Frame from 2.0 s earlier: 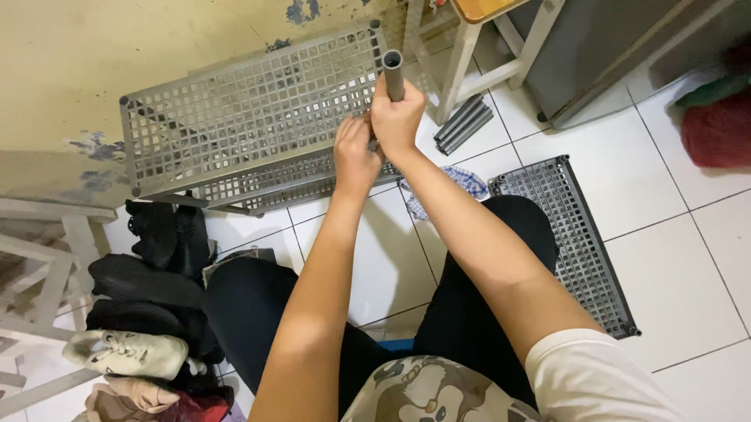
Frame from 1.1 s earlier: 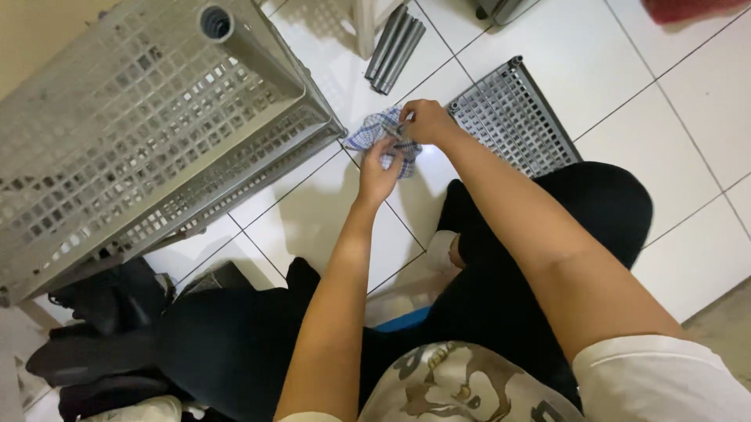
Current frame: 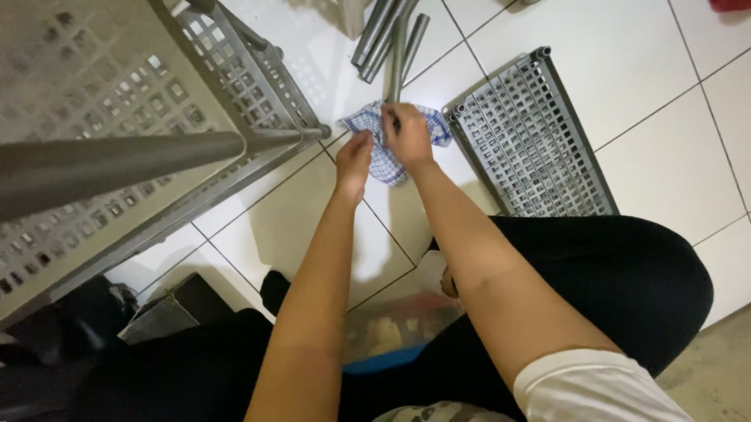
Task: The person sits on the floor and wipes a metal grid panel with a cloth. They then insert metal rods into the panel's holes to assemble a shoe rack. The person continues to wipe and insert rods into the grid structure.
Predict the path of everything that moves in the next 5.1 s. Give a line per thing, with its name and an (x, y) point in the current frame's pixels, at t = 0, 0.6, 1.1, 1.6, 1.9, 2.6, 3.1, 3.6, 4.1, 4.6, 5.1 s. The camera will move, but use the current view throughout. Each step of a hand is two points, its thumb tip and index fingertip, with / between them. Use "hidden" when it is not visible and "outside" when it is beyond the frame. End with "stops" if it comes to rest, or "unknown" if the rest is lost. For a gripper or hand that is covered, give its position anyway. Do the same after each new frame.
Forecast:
gray grid shoe rack: (123, 117) (123, 117) (123, 117) (123, 117) (123, 117) (123, 117) (123, 117) (123, 117) (123, 117) (123, 117) (168, 59)
blue and white checkered cloth: (385, 138) (392, 191) (413, 192) (340, 241) (317, 265) (319, 239) (316, 213) (293, 194) (283, 268) stops
gray metal rod: (397, 68) (339, 130) (362, 194) (289, 304) (234, 308) (204, 307) (78, 333) (177, 316) (30, 375) outside outside
left hand: (373, 137)/(369, 131) (371, 144)/(371, 154) (353, 181)/(366, 199) (272, 311)/(288, 315) (217, 312)/(226, 302) (143, 289)/(133, 280) (41, 348)/(98, 317) (184, 334)/(181, 307) outside outside (19, 393)/outside
right hand: (384, 112)/(382, 112) (369, 191)/(366, 175) (423, 199)/(402, 180) (314, 328)/(324, 266) (250, 344)/(249, 320) (242, 325)/(236, 294) (245, 279)/(252, 270) (202, 208)/(237, 218) (89, 383)/(69, 351) outside outside

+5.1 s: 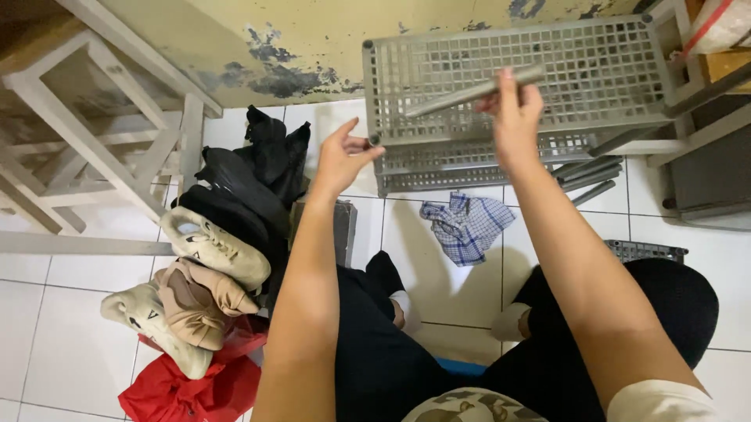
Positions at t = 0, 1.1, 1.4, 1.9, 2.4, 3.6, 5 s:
gray grid shoe rack: (510, 96) (522, 102) (520, 101) (526, 100) (524, 96) (514, 93) (494, 98)
gray metal rod: (472, 93) (398, 108) (399, 107) (386, 117) (389, 134) (383, 130) (382, 132)
left hand: (382, 150)/(358, 119) (398, 159)/(386, 142) (398, 159)/(385, 141) (401, 158)/(391, 146) (417, 158)/(407, 153) (411, 155)/(398, 159) (409, 160)/(404, 163)
right hand: (505, 72)/(496, 79) (390, 107)/(415, 106) (392, 103)/(400, 104) (372, 126)/(393, 120) (365, 95)/(386, 131) (377, 103)/(387, 120) (379, 101)/(385, 124)

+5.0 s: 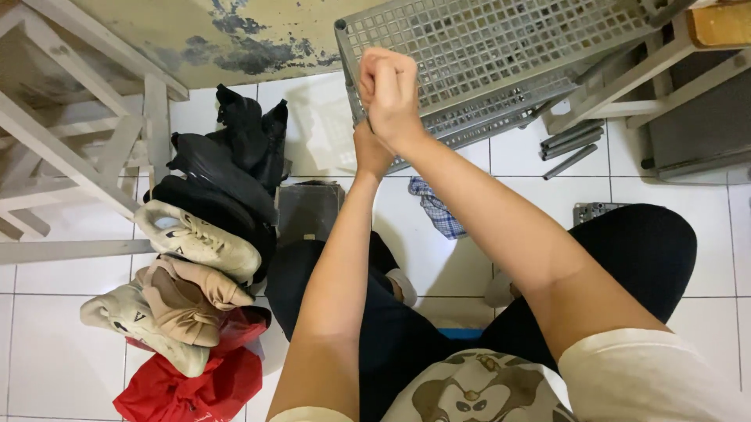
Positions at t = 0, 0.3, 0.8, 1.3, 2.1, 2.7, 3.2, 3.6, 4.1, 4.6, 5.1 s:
gray grid shoe rack: (487, 61) (492, 63) (501, 45) (502, 35) (494, 47) (483, 51) (486, 54) (452, 33) stops
blue and white checkered cloth: (439, 209) (439, 209) (439, 209) (439, 209) (439, 209) (439, 209) (439, 209) (439, 209) (439, 209) (439, 209) (474, 197)
gray metal rod: (375, 103) (388, 93) (465, 46) (458, 14) (392, 84) (377, 91) (364, 85) (331, 50) stops
left hand: (399, 133)/(394, 136) (405, 134)/(396, 140) (432, 114)/(433, 117) (424, 99)/(422, 95) (404, 119)/(397, 112) (411, 138)/(394, 125) (391, 132)/(361, 119) (375, 138)/(361, 135) (511, 163)/(508, 151) (526, 198)/(523, 180) (510, 213)/(496, 201)
right hand: (371, 67)/(378, 94) (356, 67)/(386, 94) (448, 1)/(474, 34) outside/(455, 23) (356, 55)/(380, 87) (349, 74)/(362, 108) (332, 63)/(360, 99) (364, 96)/(361, 64) (514, 143)/(507, 137) (540, 186)/(536, 179) (537, 185)/(541, 175)

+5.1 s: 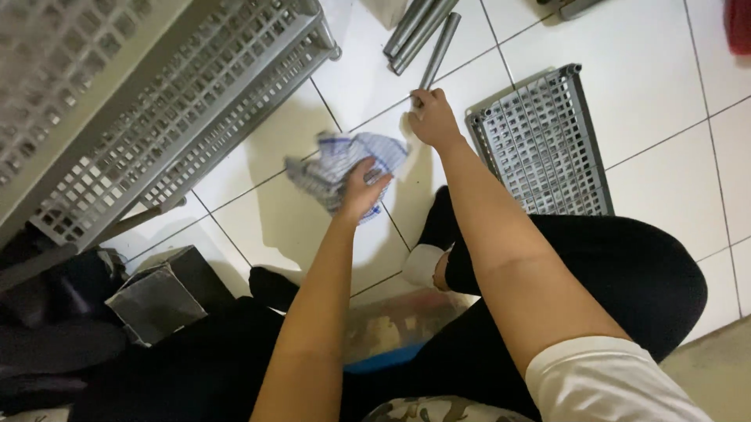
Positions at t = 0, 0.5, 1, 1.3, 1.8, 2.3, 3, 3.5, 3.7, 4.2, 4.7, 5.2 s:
blue and white checkered cloth: (345, 170) (341, 175) (338, 192) (276, 170) (221, 288) (304, 341) (291, 223) (274, 220) (275, 241) (294, 243) (291, 237) (236, 212)
gray metal rod: (437, 56) (365, 120) (302, 163) (260, 222) (148, 404) outside (205, 261) (225, 270) (139, 290) (139, 297) outside (162, 311)
left hand: (391, 175)/(374, 159) (372, 145)/(370, 141) (298, 181)/(301, 178) (253, 185)/(274, 193) (129, 333)/(133, 315) (93, 406)/(63, 399) (214, 217)/(196, 191) (187, 218)/(165, 198) (96, 248)/(74, 226) (85, 247)/(54, 224) outside/(33, 209) (211, 262)/(217, 251)
right hand: (412, 113)/(412, 93) (361, 179)/(365, 166) (348, 200)/(350, 178) (285, 206)/(285, 173) (176, 339)/(153, 295) outside/(160, 338) (222, 247)/(217, 218) (198, 224)/(200, 211) (184, 244)/(212, 229) (221, 236)/(236, 224) (209, 259)/(208, 236) (194, 245)/(184, 203)

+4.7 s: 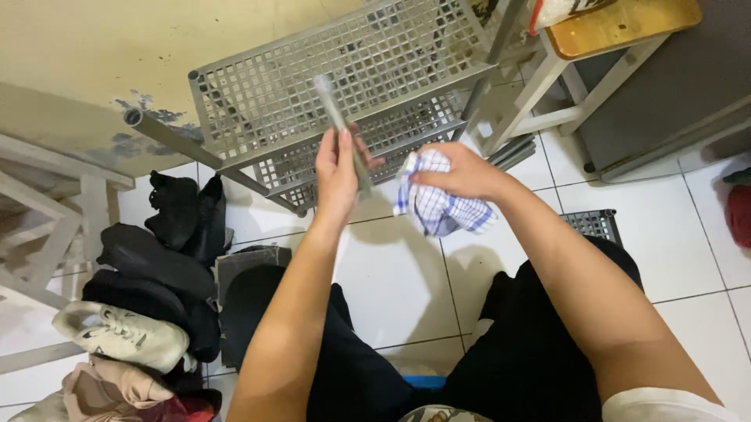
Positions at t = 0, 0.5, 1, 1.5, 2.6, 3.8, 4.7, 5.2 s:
blue and white checkered cloth: (441, 199) (420, 173) (442, 146) (420, 172) (404, 162) (433, 144) (454, 143) (448, 147)
gray metal rod: (344, 135) (394, 184) (408, 164) (393, 178) (381, 172) (415, 150) (427, 163) (419, 163)
left hand: (341, 131)/(353, 127) (407, 185)/(400, 190) (413, 174)/(401, 175) (394, 191)/(394, 170) (399, 186)/(396, 172) (415, 175)/(412, 165) (426, 177)/(427, 168) (419, 177)/(415, 157)
right hand: (413, 179)/(416, 169) (414, 166)/(415, 149) (453, 106)/(458, 132) (413, 164)/(415, 149) (415, 151)/(406, 137) (422, 131)/(424, 143) (441, 119)/(448, 138) (438, 130)/(448, 150)

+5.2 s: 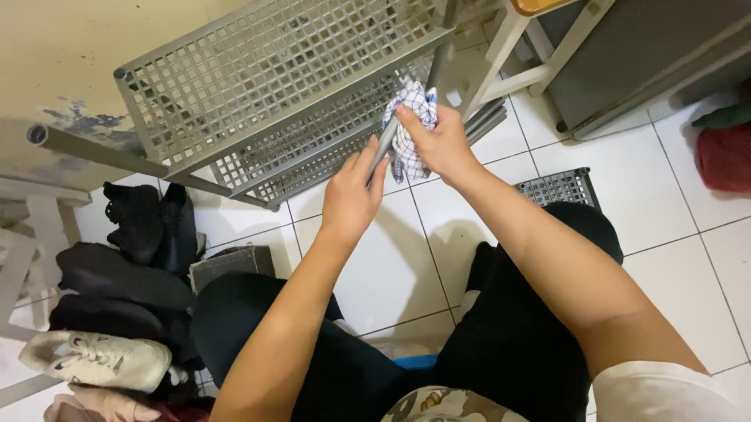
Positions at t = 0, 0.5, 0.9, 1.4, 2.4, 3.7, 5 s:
blue and white checkered cloth: (411, 127) (404, 123) (438, 72) (422, 124) (439, 170) (402, 133) (426, 137)
gray metal rod: (383, 147) (373, 183) (375, 144) (371, 152) (375, 163) (391, 136) (367, 142)
left hand: (384, 162)/(377, 140) (378, 161)/(382, 165) (371, 162)/(368, 144) (367, 164)/(357, 154) (366, 177)/(360, 164) (387, 173)/(388, 148) (319, 137)/(323, 133)
right hand: (398, 109)/(411, 129) (392, 109)/(413, 126) (415, 81)/(426, 91) (424, 87)/(434, 79) (407, 143)/(401, 139) (377, 113)/(380, 111) (411, 159)/(416, 142)

